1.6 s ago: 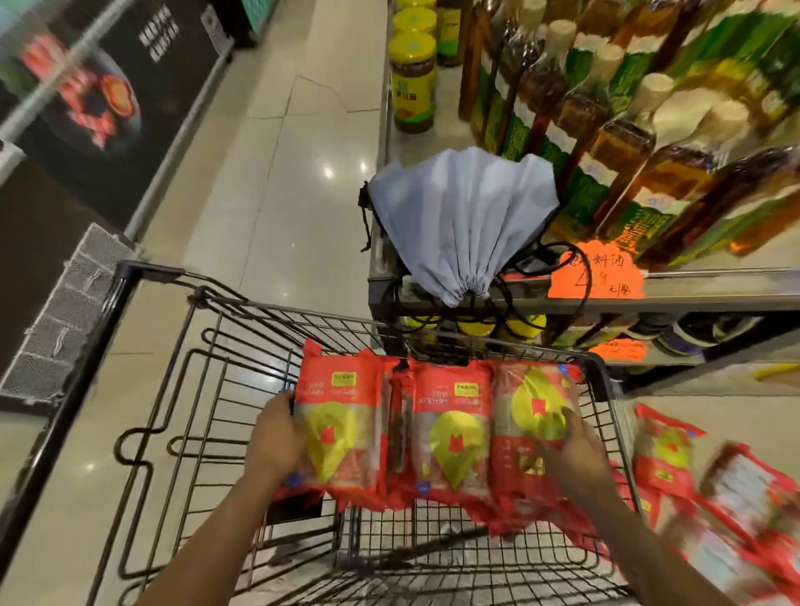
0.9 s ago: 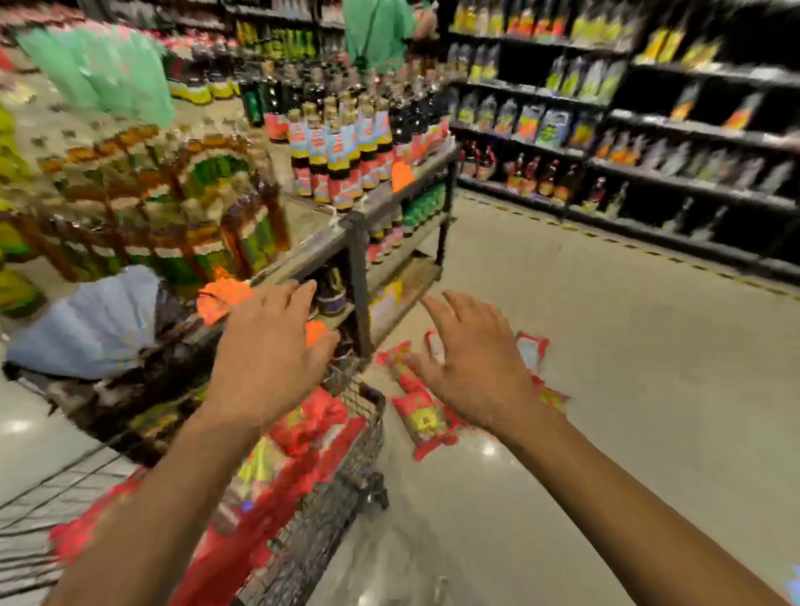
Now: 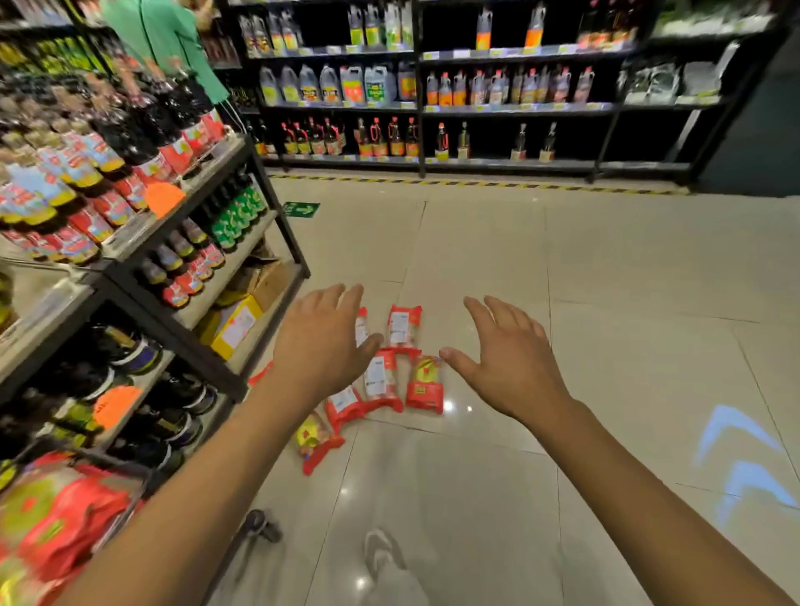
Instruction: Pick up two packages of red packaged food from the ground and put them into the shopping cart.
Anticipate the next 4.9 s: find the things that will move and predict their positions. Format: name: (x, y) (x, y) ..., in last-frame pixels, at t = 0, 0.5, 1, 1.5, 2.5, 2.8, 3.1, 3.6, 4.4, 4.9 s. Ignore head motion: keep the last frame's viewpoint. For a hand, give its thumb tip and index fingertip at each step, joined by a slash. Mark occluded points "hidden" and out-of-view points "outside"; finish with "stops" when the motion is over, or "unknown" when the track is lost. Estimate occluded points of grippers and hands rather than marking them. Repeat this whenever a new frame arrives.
red food package: (380, 379) (380, 379) (380, 379) (382, 370) (54, 360) outside outside outside outside outside
red food package: (425, 382) (425, 382) (425, 382) (427, 371) (200, 277) (61, 436) outside outside outside outside
left hand: (382, 333)/(355, 288) (377, 271)/(366, 258) (395, 344)/(381, 342) (386, 362)/(375, 367) (72, 369)/(20, 369) outside outside outside outside outside
right hand: (443, 342)/(467, 294) (423, 296)/(441, 279) (426, 361)/(441, 352) (425, 369)/(440, 366) (208, 277)/(201, 256) (64, 443)/(54, 393) outside outside outside/(2, 480) outside

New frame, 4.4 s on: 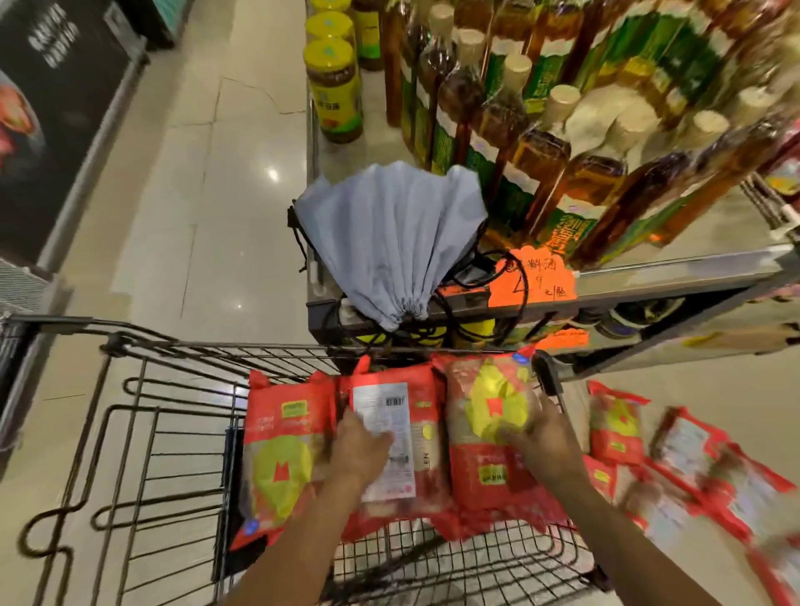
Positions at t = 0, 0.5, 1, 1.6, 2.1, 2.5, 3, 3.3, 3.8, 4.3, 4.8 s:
red food package: (398, 444) (402, 475) (402, 475) (402, 475) (402, 475) (402, 475) (402, 475) (402, 475) (402, 475) (402, 475) hidden
red food package: (744, 490) (744, 490) (744, 490) (744, 490) (744, 490) (744, 490) (736, 495) (772, 511) outside hidden hidden
red food package: (781, 568) (781, 568) (781, 568) (781, 568) (781, 568) (781, 568) outside outside outside outside outside
left hand: (393, 431)/(372, 423) outside/(380, 496) unknown
right hand: (496, 429)/(528, 404) outside/(617, 579) unknown

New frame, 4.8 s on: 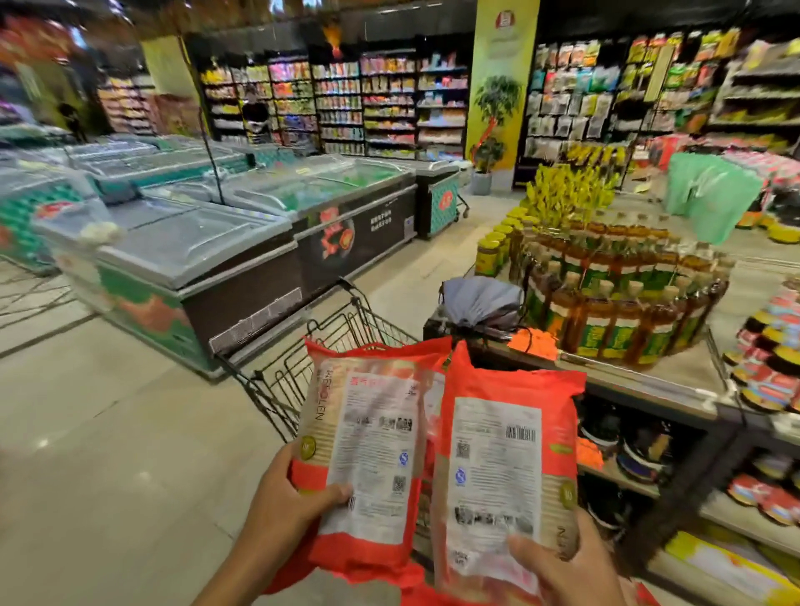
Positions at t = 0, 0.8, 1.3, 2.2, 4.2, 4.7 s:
red food package: (362, 456) (366, 347) (379, 358) stops
red food package: (506, 475) (421, 373) (429, 379) stops
red food package: outside outside outside outside outside (684, 501)
left hand: (357, 504)/(330, 449) (361, 354)/(352, 347) (369, 363)/(367, 356) (406, 385)/(448, 340) outside (701, 506)/(671, 467)
right hand: (502, 557)/(522, 489) (411, 385)/(432, 388) (420, 389)/(450, 394) (437, 448)/(508, 442) outside outside

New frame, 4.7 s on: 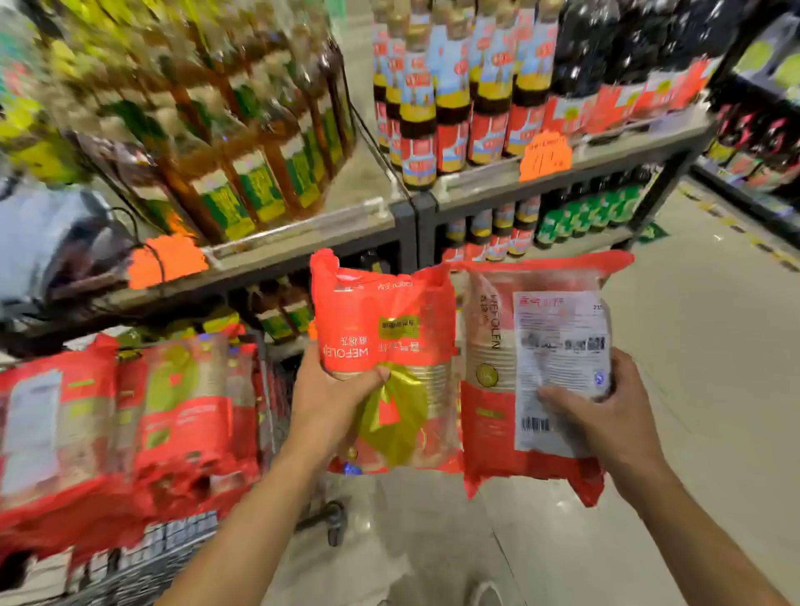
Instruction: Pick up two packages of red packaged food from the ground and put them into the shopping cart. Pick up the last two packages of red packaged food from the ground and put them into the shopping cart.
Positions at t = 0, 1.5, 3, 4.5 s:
red food package: (385, 369) outside outside outside
red food package: (535, 372) outside (147, 385) (147, 385)
right hand: (542, 395)/(578, 361) outside outside (638, 494)/(685, 423)

